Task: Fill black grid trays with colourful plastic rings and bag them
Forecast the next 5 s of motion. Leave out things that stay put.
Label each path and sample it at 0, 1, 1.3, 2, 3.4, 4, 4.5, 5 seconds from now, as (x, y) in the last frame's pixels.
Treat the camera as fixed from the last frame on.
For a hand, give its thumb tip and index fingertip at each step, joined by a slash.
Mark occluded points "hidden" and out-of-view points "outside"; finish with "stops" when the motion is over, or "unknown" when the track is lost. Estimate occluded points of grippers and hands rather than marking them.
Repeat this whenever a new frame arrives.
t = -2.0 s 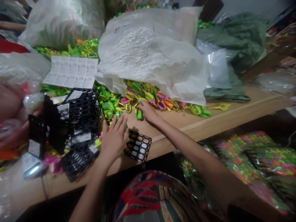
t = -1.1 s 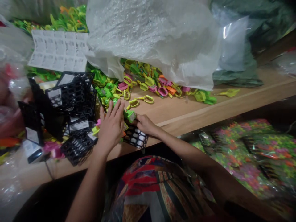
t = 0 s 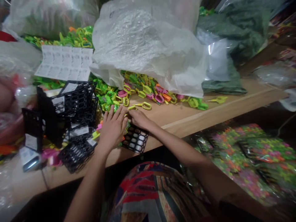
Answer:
yellow plastic ring: (132, 109) (130, 118) hidden hidden hidden hidden hidden hidden
yellow plastic ring: (146, 106) (146, 106) (144, 113) (138, 131) (126, 140) (126, 140) hidden hidden
pink plastic ring: (159, 99) (159, 99) (159, 99) (159, 99) (159, 99) (159, 99) (143, 103) (140, 105)
black grid tray: (135, 139) (135, 141) (137, 135) (135, 136) (135, 133) stops
left hand: (127, 119)/(127, 109) (130, 121)/(129, 108) (129, 115)/(129, 107) (131, 120)/(133, 109) (129, 120)/(128, 108) stops
right hand: (130, 119)/(127, 119) (134, 127)/(129, 127) unknown

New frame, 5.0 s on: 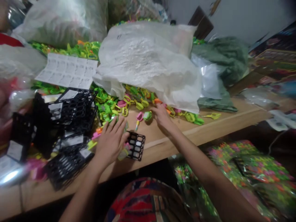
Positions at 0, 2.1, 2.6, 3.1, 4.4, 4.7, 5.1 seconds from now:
pink plastic ring: hidden hidden hidden hidden (139, 115) (143, 126) (134, 132)
left hand: (128, 132)/(127, 120) (131, 128)/(128, 119) (132, 129)/(132, 119) (130, 127)/(131, 121) (130, 132)/(129, 121) (129, 131)/(130, 122) (133, 133)/(133, 122)

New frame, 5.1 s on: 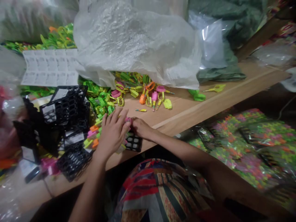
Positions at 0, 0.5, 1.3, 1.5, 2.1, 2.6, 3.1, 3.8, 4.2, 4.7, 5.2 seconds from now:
yellow plastic ring: (167, 104) (167, 104) (167, 104) (166, 104) (161, 106) (158, 108) (155, 109) (136, 131) hidden hidden hidden
small yellow pen tip: (142, 110) (155, 108) (175, 103) (181, 108) (171, 112) (168, 115) hidden hidden hidden hidden hidden
yellow plastic ring: (161, 97) (161, 97) (161, 97) (161, 97) (161, 97) (161, 97) (161, 97) (161, 97) (161, 97) (160, 102) (135, 125)
black grid tray: (133, 141) (133, 141) (133, 141) (133, 141) (133, 141) (133, 141) (133, 141) (132, 135) (135, 132) (133, 133) (134, 136)
left hand: (128, 122)/(127, 111) (128, 122)/(128, 116) (163, 114)/(165, 109) (169, 107)/(175, 103) (164, 113)/(166, 112) (161, 117)/(163, 113) (158, 122)/(161, 116) (128, 123)/(128, 113) (133, 124)/(131, 113) (128, 122)/(128, 111) (128, 122)/(129, 111)
right hand: (133, 128)/(126, 127) (142, 111)/(140, 111) (178, 101)/(181, 96) (182, 109)/(179, 105) (169, 113)/(165, 111) (166, 116)/(161, 114) (159, 120)/(157, 121) (139, 140)/(135, 142) (139, 135)/(131, 134) (161, 109)/(162, 104) (137, 135)/(133, 136)

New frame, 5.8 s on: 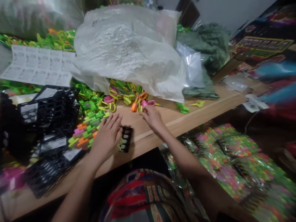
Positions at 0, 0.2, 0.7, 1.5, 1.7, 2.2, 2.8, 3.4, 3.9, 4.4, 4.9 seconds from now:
pink plastic ring: (144, 104) (145, 107) (125, 129) hidden hidden hidden hidden hidden hidden hidden hidden
yellow plastic ring: (140, 109) (140, 109) (140, 109) (137, 118) (137, 123) (144, 126) (126, 126) hidden hidden hidden hidden
orange plastic ring: (143, 96) (143, 96) (143, 96) (143, 96) (145, 106) (153, 112) (153, 112) (152, 108) (133, 119) (128, 125) hidden
left hand: (122, 129)/(122, 118) (122, 128)/(122, 117) (117, 129)/(122, 116) (125, 128)/(123, 116) (124, 127)/(122, 116) (121, 128)/(122, 117) (122, 128)/(123, 115) (125, 125)/(126, 121) (123, 125)/(125, 112) (130, 131)/(130, 118) (128, 126)/(129, 121)
right hand: (141, 115)/(141, 113) (148, 115)/(148, 110) (129, 137)/(123, 137) (140, 112)/(135, 113) (142, 118)/(136, 119) (143, 120)/(139, 122) (129, 134)/(124, 134) (142, 115)/(142, 114) (130, 127)/(128, 124) (128, 133)/(123, 131) (138, 119)/(138, 116)

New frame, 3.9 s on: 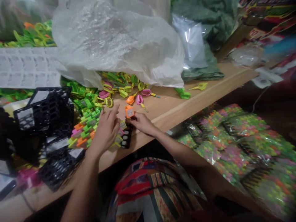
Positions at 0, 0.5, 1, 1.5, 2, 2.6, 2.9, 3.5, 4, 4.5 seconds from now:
orange plastic ring: (129, 112) (126, 118) hidden hidden hidden hidden hidden hidden hidden hidden
pink plastic ring: (139, 99) (139, 99) (141, 99) (133, 124) (125, 145) (120, 139) (120, 139) (120, 139) (120, 139) hidden
pink plastic ring: (146, 93) (146, 93) (146, 93) (146, 93) (146, 93) (145, 92) (142, 103) (128, 123) (126, 133) hidden
black grid tray: (125, 136) (125, 136) (125, 136) (125, 136) (125, 133) (123, 128) (123, 128) hidden hidden hidden
left hand: (119, 119)/(121, 105) (128, 124)/(126, 111) (125, 119)/(127, 114) (126, 119)/(126, 109) (127, 122)/(126, 112) (123, 120)/(122, 109) (121, 119)/(119, 106) (124, 118)/(120, 107) (126, 122)/(122, 109) (126, 124)/(121, 111)
right hand: (129, 120)/(126, 117) (128, 126)/(123, 125) (137, 111)/(136, 108) (132, 132)/(130, 129) (135, 146)/(121, 144) (150, 93)/(148, 91) (145, 108)/(144, 106) (126, 134)/(124, 132) (128, 135)/(121, 136) (125, 90)/(122, 90)

